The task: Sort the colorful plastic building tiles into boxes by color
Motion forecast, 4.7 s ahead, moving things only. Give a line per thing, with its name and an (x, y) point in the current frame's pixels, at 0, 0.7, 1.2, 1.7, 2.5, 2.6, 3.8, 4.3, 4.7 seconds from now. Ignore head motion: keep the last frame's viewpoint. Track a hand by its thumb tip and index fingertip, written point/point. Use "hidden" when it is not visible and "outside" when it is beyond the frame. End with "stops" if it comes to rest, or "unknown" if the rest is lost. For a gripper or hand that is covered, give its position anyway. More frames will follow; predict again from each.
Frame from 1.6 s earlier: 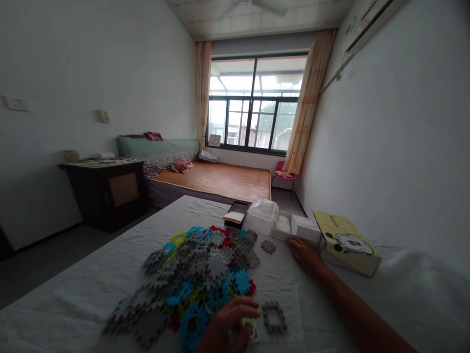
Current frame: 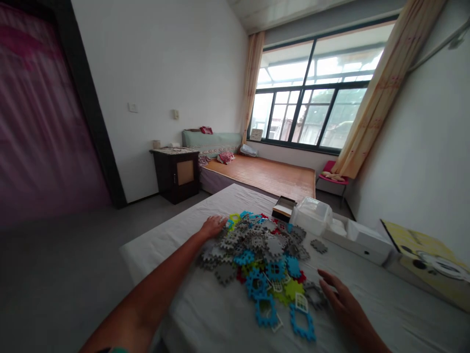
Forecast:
pile of colorful plastic tiles: (257, 257) (266, 256) (282, 270) (300, 291) (302, 293) (307, 302) (307, 284) (316, 305) (325, 298)
left hand: (228, 220)/(229, 218) (255, 224)/(255, 223) (296, 239)/(294, 240) (370, 288)/(366, 280) (273, 250)/(273, 251) (295, 254)/(296, 260) (280, 225)/(280, 225) (315, 327)/(321, 332) outside
right hand: (323, 284)/(318, 274) (281, 275)/(285, 244) (306, 277)/(310, 251) (378, 323)/(370, 294) (410, 333)/(400, 314) (413, 335)/(402, 316) (412, 332)/(400, 319) (416, 336)/(404, 321) (416, 337)/(403, 323)

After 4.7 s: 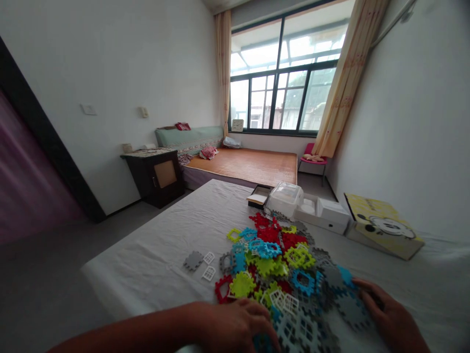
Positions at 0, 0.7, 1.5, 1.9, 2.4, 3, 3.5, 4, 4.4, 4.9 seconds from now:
pile of colorful plastic tiles: (286, 277) (281, 278) (286, 277) (283, 274) (298, 272) (298, 268) (303, 273) (297, 267) (293, 278) (294, 287)
left hand: outside outside/(257, 337) (206, 253)/(205, 234) outside/(231, 286) (286, 313)/(295, 296) (253, 218)/(255, 218) (283, 227)/(289, 230) (273, 211)/(275, 209) (297, 255)/(309, 246) (242, 251)/(243, 242)
right hand: (361, 292)/(353, 282) outside/(238, 352) outside (323, 284)/(317, 264) (359, 288)/(352, 273) (359, 280)/(354, 271) (362, 281)/(355, 272) (354, 278)/(351, 268) (355, 278)/(350, 268) (350, 281)/(347, 269)

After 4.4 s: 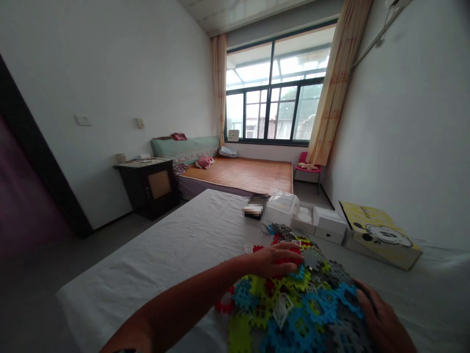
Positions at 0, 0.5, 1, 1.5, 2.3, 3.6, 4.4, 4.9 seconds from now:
pile of colorful plastic tiles: (294, 296) (294, 305) (284, 308) (286, 308) (281, 306) stops
left hand: (296, 270)/(307, 260) (238, 267)/(239, 257) (250, 244)/(257, 244) (245, 251)/(252, 244) (251, 261)/(259, 252) (257, 260)/(260, 246) (251, 255)/(255, 246) (250, 244)/(254, 238)
right hand: (359, 294)/(352, 282) (353, 298)/(350, 283) (322, 269)/(315, 255) (355, 332)/(362, 315) (330, 264)/(327, 263) (353, 284)/(345, 272) (365, 300)/(354, 286) (345, 283)/(338, 271)

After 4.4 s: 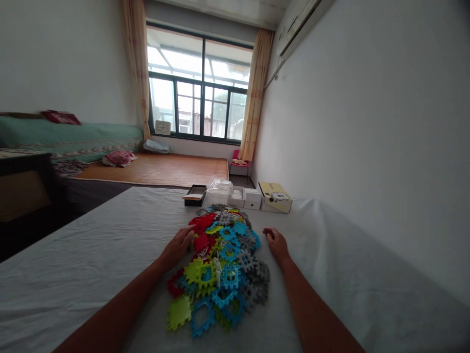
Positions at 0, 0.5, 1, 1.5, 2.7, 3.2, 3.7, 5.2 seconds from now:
blue plastic tile: hidden hidden hidden hidden (245, 225) (245, 225) (249, 226) (303, 225)
gray plastic tile: hidden hidden hidden hidden (249, 224) (269, 221) stops
right hand: (268, 234)/(263, 229) (259, 230)/(256, 225) (259, 232)/(255, 229) (248, 218)/(246, 213) (249, 226)/(247, 223) (272, 226)/(270, 221) (255, 226)/(254, 221) (260, 223)/(257, 224)

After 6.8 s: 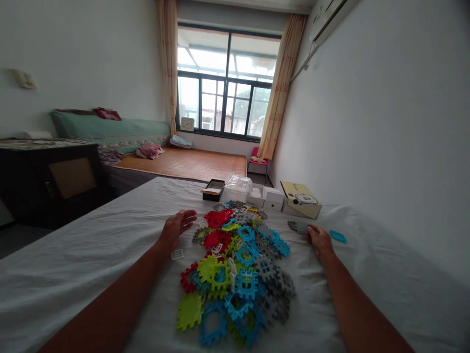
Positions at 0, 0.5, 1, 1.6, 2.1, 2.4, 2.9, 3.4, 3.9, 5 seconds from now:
gray plastic tile: hidden hidden hidden (268, 231) (289, 226) (284, 224) stops
gray plastic tile: hidden hidden hidden hidden hidden hidden hidden (267, 235) (302, 220) (298, 227)
left hand: (186, 210)/(194, 213) (189, 210)/(196, 214) (190, 211)/(197, 215) (193, 212)/(200, 217) (194, 213)/(201, 219) (196, 213)/(202, 220) (200, 216)/(205, 223) stops

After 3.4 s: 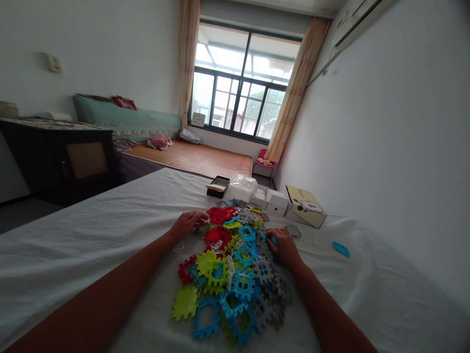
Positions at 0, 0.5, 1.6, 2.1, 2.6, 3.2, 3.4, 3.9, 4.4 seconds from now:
gray plastic tile: (269, 237) (306, 227) (300, 233) (307, 235) (301, 234) (302, 235) hidden hidden hidden
gray plastic tile: hidden hidden hidden hidden hidden (267, 243) (277, 236) (305, 234) (303, 233)
right hand: (269, 239)/(266, 236) (313, 228)/(315, 228) (301, 241)/(293, 233) (309, 242)/(312, 233) (296, 234)/(297, 231) (271, 246)/(268, 243) (284, 235)/(282, 234) (310, 233)/(312, 232) (307, 244)/(301, 239)

